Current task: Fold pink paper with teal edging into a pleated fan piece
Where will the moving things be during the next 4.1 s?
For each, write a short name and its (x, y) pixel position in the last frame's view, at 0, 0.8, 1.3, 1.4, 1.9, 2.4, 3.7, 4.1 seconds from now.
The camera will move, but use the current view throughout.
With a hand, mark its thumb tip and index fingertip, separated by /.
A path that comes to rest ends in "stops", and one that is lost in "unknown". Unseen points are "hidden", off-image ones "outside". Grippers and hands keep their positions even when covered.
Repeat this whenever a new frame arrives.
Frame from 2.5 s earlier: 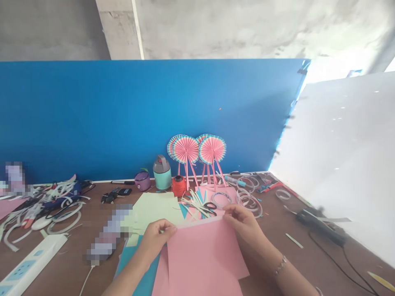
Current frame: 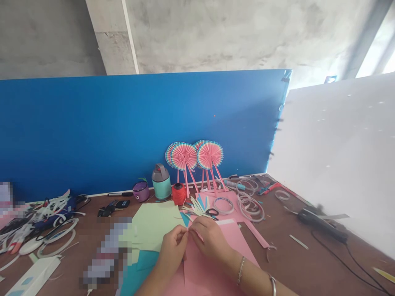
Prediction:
white tape backing strip: (220, 223) (220, 222) (222, 226) (222, 227) (224, 227) stops
right hand: (194, 229)/(190, 234) (196, 232)/(191, 237) (196, 229)/(193, 232) (196, 230)/(193, 233) (196, 225)/(192, 225) (195, 228)/(190, 232) stops

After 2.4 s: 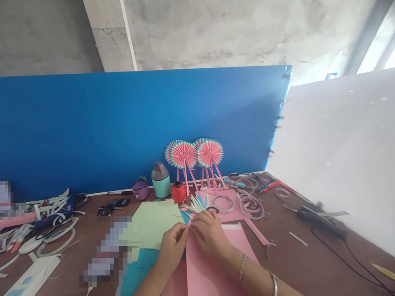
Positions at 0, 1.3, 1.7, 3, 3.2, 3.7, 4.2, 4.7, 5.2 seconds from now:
pink paper sheet: (220, 263) (221, 264) (221, 264) (212, 260) (214, 268) (217, 275) (217, 279) stops
white tape backing strip: (225, 227) (225, 228) (225, 227) (270, 195) (256, 189) hidden hidden hidden hidden
teal paper strip: hidden hidden hidden hidden hidden hidden (202, 214) (194, 226) (190, 227)
left hand: (190, 228)/(191, 236) (190, 229)/(193, 236) (190, 229)/(194, 234) (178, 228)/(175, 235) (180, 234)/(176, 240) (176, 245)/(172, 248) (177, 241)/(183, 239) (190, 228)/(191, 237) (183, 226)/(181, 233)
right hand: (196, 227)/(191, 231) (195, 228)/(191, 233) (195, 229)/(191, 233) (275, 186)/(275, 185) (262, 188)/(265, 184) (209, 223)/(207, 224) (210, 212)/(213, 216) (195, 229)/(189, 229) (198, 229)/(199, 237)

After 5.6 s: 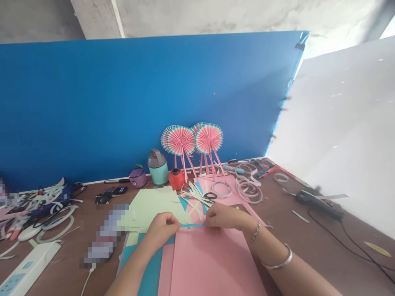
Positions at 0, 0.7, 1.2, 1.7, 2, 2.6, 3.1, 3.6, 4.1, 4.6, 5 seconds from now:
left hand: (179, 225)/(178, 229) (174, 232)/(176, 234) stops
right hand: (208, 226)/(212, 232) (213, 231)/(215, 235) stops

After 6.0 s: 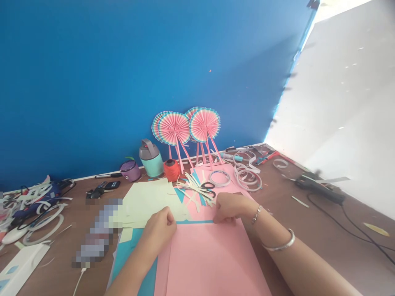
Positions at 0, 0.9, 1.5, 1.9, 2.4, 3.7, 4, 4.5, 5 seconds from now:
pink paper sheet: (212, 259) (205, 250) (201, 251) (202, 253) (202, 253) (202, 253) (202, 253) (199, 253) (199, 252)
teal paper strip: (194, 222) (183, 225) (178, 226) (185, 225) (185, 225) (185, 225) (185, 225) (175, 227) (175, 227)
teal paper strip: hidden hidden (203, 199) (202, 197) (187, 210) (184, 210) (203, 204) (204, 220) (204, 218)
left hand: (167, 225)/(171, 226) (209, 251)/(217, 245) (203, 259)/(207, 272) (200, 243)/(204, 252) (187, 214)/(191, 217) (177, 209)/(181, 205) (199, 231)/(206, 228) (206, 252)/(210, 245) (203, 249)/(207, 243)
right hand: (219, 225)/(225, 222) (212, 211)/(217, 214) (207, 202)/(206, 203) (207, 200)/(204, 204) (193, 212)/(187, 207) (187, 210)/(191, 212) (208, 200)/(213, 203) (213, 215)/(217, 220) (214, 215)/(217, 216)

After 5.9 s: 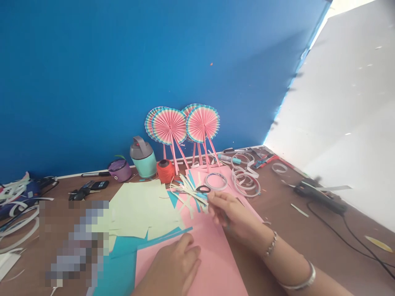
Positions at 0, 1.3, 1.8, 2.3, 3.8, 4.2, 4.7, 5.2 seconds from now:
teal paper strip: (208, 203) (205, 231) (197, 241) (194, 228) stops
left hand: (194, 256)/(201, 256) (189, 243)/(188, 253) (185, 243)/(187, 253) (185, 244)/(194, 246) (186, 247)/(194, 251) (187, 247)/(193, 252) (186, 247)/(194, 249) (187, 247)/(195, 242)
right hand: (207, 199)/(212, 208) (224, 188)/(223, 211) (207, 238)/(202, 244) (204, 221)/(208, 224) (206, 223)/(208, 226) (206, 222)/(208, 225) (206, 222)/(205, 226) (206, 222)/(204, 225)

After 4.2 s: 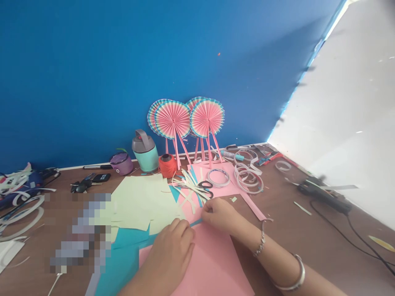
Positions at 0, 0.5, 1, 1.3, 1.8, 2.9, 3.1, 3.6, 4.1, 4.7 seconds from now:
teal paper strip: (196, 223) (196, 223) (196, 223) (198, 222) (201, 220) (203, 219) stops
left hand: (189, 240)/(195, 245) (188, 240)/(195, 242) (189, 240)/(197, 236) (192, 239)/(199, 224) stops
right hand: (208, 217)/(210, 220) (208, 217)/(207, 221) (208, 217)/(206, 220) (208, 218)/(207, 220) (210, 217)/(210, 221) (215, 212)/(220, 218) (215, 212)/(220, 217) (218, 214)/(226, 216) (219, 213)/(224, 217) (219, 214)/(222, 215)

